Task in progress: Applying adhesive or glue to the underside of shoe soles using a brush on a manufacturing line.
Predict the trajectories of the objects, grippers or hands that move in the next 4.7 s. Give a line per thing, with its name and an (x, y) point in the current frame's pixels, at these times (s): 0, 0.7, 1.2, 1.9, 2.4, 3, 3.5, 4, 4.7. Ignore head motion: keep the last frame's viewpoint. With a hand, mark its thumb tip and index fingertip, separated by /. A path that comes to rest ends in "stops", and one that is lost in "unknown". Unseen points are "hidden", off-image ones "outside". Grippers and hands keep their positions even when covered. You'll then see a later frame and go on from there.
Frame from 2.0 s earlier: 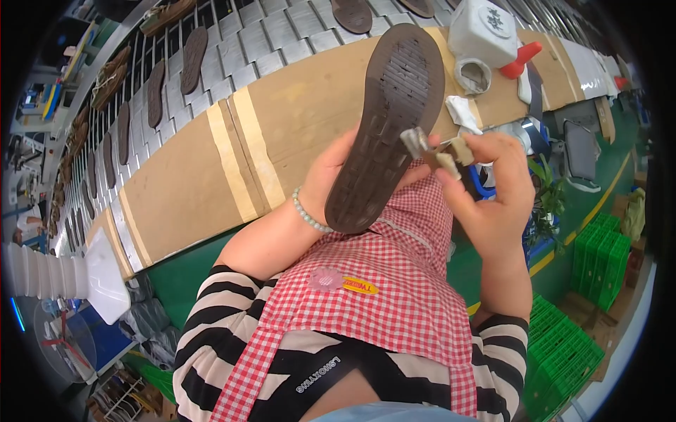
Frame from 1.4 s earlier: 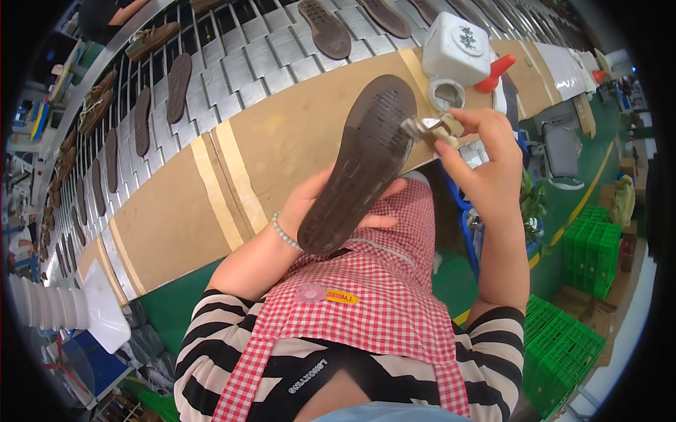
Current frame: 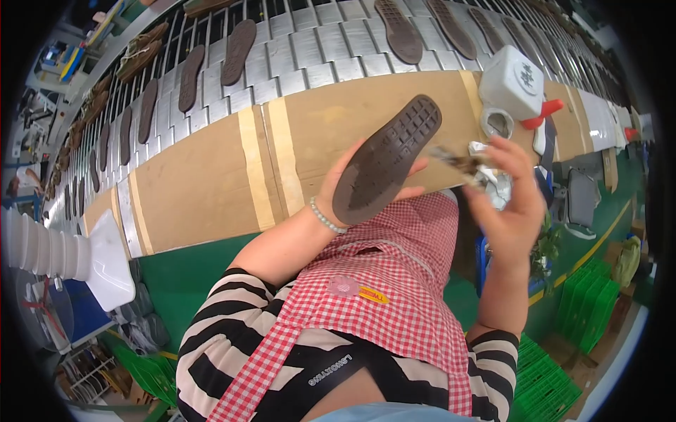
small glue brush with taped handle: (461, 164) (383, 212) (390, 228) (419, 217) (434, 200) (469, 169) (464, 202) (530, 166) (527, 143)
brown rubber shoe sole: (387, 160) (404, 162) (407, 172) (404, 154) (411, 154) (412, 160) (356, 47) (367, 33) (367, 33)
brown rubber shoe sole: (238, 52) (238, 52) (238, 52) (238, 52) (238, 52) (238, 52) (238, 52) (233, 26) (280, 82)
left hand: (365, 138)/(403, 135) (390, 145)/(426, 144) (394, 149)/(431, 148) (389, 132)/(429, 130) (395, 138)/(434, 134) (379, 133)/(429, 134) (324, 31)/(345, 21) (237, 35)/(220, 32) (252, 95)/(293, 71)
right hand: (472, 185)/(488, 149) (413, 226)/(403, 203) (419, 240)/(404, 231) (426, 241)/(446, 202) (442, 224)/(461, 192) (474, 191)/(500, 163) (465, 223)/(490, 196) (535, 183)/(554, 164) (526, 150)/(538, 135)

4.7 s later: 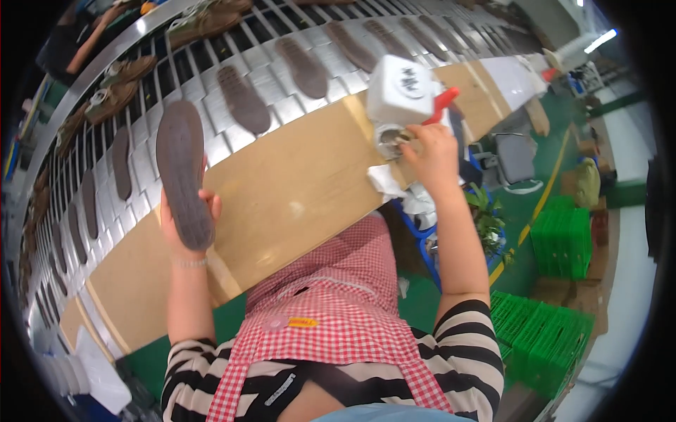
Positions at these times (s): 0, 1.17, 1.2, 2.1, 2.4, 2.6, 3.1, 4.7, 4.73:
small glue brush with taped handle: (402, 140) (301, 236) (298, 242) (307, 275) (309, 278) (306, 273) (313, 251) (403, 153) (392, 163)
brown rubber shoe sole: (184, 172) (303, 221) (302, 221) (302, 225) (292, 213) (291, 214) (293, 223) (258, 216) (260, 214)
left hand: (164, 189)/(189, 161) (278, 219)/(316, 211) (278, 219)/(315, 211) (280, 217)/(317, 211) (265, 211)/(307, 198) (265, 211)/(308, 197) (266, 223)/(306, 211) (227, 207)/(267, 193) (231, 204)/(271, 190)
right hand: (404, 147)/(409, 129) (334, 240)/(313, 221) (331, 248)/(310, 228) (334, 291)/(321, 281) (326, 295)/(329, 263) (325, 289)/(328, 259) (335, 262)/(339, 235) (410, 165)/(414, 139) (401, 173)/(405, 142)

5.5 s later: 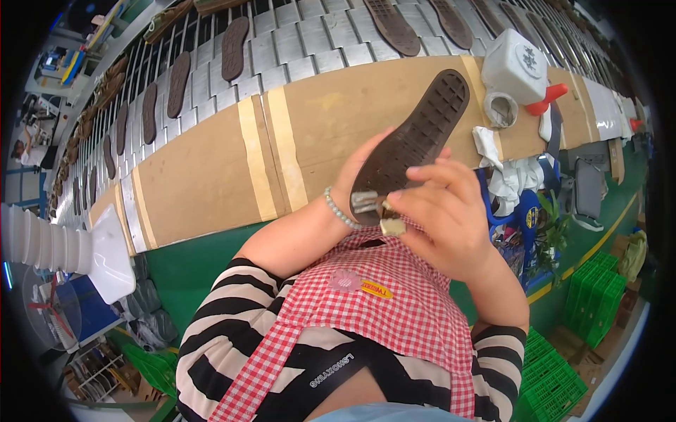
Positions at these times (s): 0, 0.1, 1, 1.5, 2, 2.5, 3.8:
small glue brush with taped handle: (380, 208) (378, 223) (442, 192) (430, 190) (466, 157) (468, 169) (528, 139)
brown rubber shoe sole: (412, 146) (410, 145) (415, 150) (409, 135) (412, 145) (338, 73) (299, 42)
brown rubber shoe sole: (233, 47) (233, 47) (233, 47) (233, 47) (233, 47) (233, 47) (248, 98)
left hand: (395, 132)/(437, 133) (395, 132)/(437, 134) (401, 125)/(443, 132) (392, 118)/(435, 117) (399, 133)/(434, 131) (309, 60)/(339, 53) (219, 103)/(273, 71)
right hand: (409, 223)/(399, 198) (406, 237)/(395, 211) (456, 222)/(460, 189) (443, 212)/(458, 182) (471, 179)/(490, 151) (476, 191)/(498, 160) (533, 151)/(546, 131)

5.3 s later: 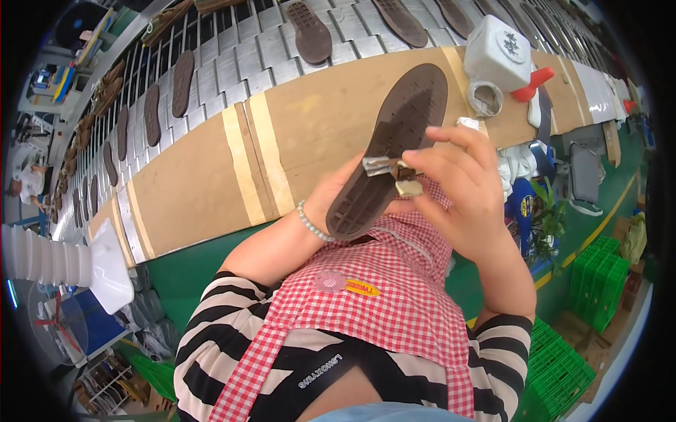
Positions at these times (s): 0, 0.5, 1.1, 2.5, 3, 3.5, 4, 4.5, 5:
small glue brush with taped handle: (394, 171) (358, 228) (394, 214) (501, 103) (503, 106) (520, 119) (358, 188) (349, 230) (370, 223)
brown rubber shoe sole: (389, 150) (388, 148) (378, 140) (364, 135) (294, 134) (329, 159) (379, 146) (383, 152) (390, 165)
left hand: (364, 150)/(400, 150) (364, 147)/(394, 148) (357, 137)/(402, 131) (346, 130)/(389, 118) (244, 114)/(276, 89) (288, 139)/(341, 132) (340, 134)/(385, 126) (362, 139)/(404, 134) (361, 145)/(402, 145)
right hand: (427, 187)/(414, 158) (390, 240)/(370, 225) (403, 240)/(422, 202) (507, 119)/(522, 95) (503, 114)/(511, 94) (523, 128)/(533, 116) (392, 207)/(374, 176) (385, 240)/(362, 222) (398, 242)/(380, 230)

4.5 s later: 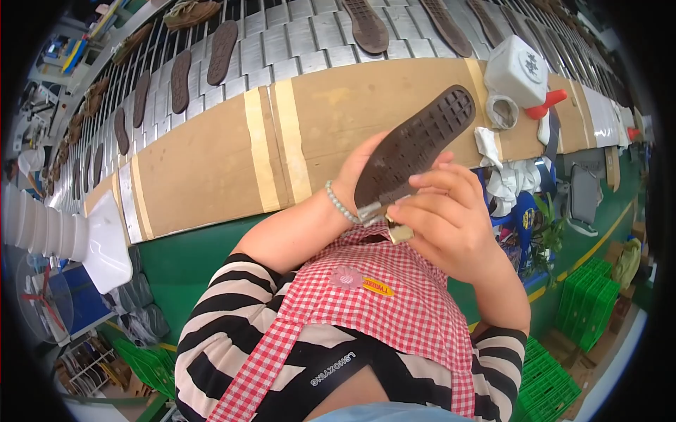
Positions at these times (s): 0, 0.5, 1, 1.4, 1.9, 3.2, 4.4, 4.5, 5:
small glue brush with taped handle: (384, 216) (407, 210) (439, 206) (438, 191) (458, 173) (449, 140) (536, 143) (533, 141) (420, 140)
brown rubber shoe sole: (413, 148) (419, 160) (418, 150) (416, 141) (417, 147) (328, 40) stops
brown rubber shoe sole: (222, 52) (222, 52) (222, 52) (222, 52) (222, 52) (222, 52) (356, 120) (370, 130) (402, 154)
left hand: (400, 131)/(440, 133) (400, 137)/(440, 142) (398, 125)/(444, 130) (390, 118)/(438, 117) (396, 125)/(441, 124) (270, 27)/(277, 29) (330, 109)/(369, 101) (344, 117)/(383, 111) (381, 137)/(421, 141)
right hand: (416, 230)/(401, 209) (431, 232)/(418, 218) (449, 229)/(453, 199) (444, 214)/(461, 183) (465, 195)/(484, 167) (456, 159)/(468, 127) (541, 158)/(553, 139) (534, 159)/(549, 135) (444, 165)/(438, 129)

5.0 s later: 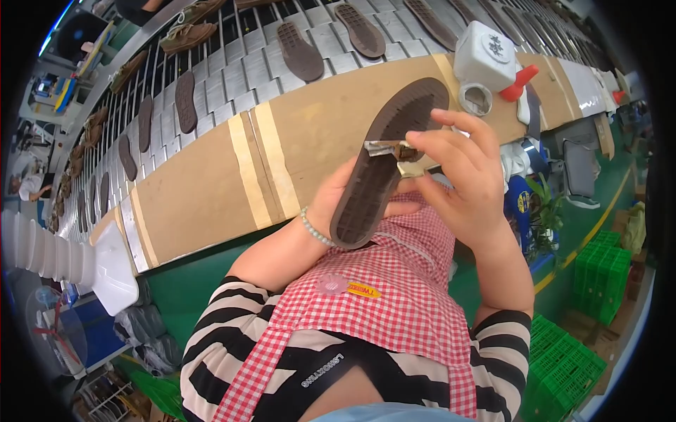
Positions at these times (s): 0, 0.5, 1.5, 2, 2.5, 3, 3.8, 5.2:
small glue brush with taped handle: (397, 152) (360, 226) (398, 210) (412, 189) (446, 161) (508, 106) (509, 113) (380, 218)
brown rubber shoe sole: (384, 161) (387, 148) (388, 150) (392, 158) (389, 161) (332, 87) (337, 156) (397, 156)
left hand: (359, 149)/(402, 147) (365, 143)/(402, 142) (359, 137)/(408, 133) (364, 143)/(412, 141) (370, 149)/(411, 144) (303, 94)/(333, 71) (306, 139)/(352, 134) (370, 140)/(408, 137)
right hand: (426, 173)/(415, 139) (391, 234)/(374, 216) (408, 233)/(425, 201) (426, 207)/(444, 176) (457, 179)/(474, 148) (514, 117)/(526, 100) (516, 129)/(525, 111) (407, 231)/(391, 218)

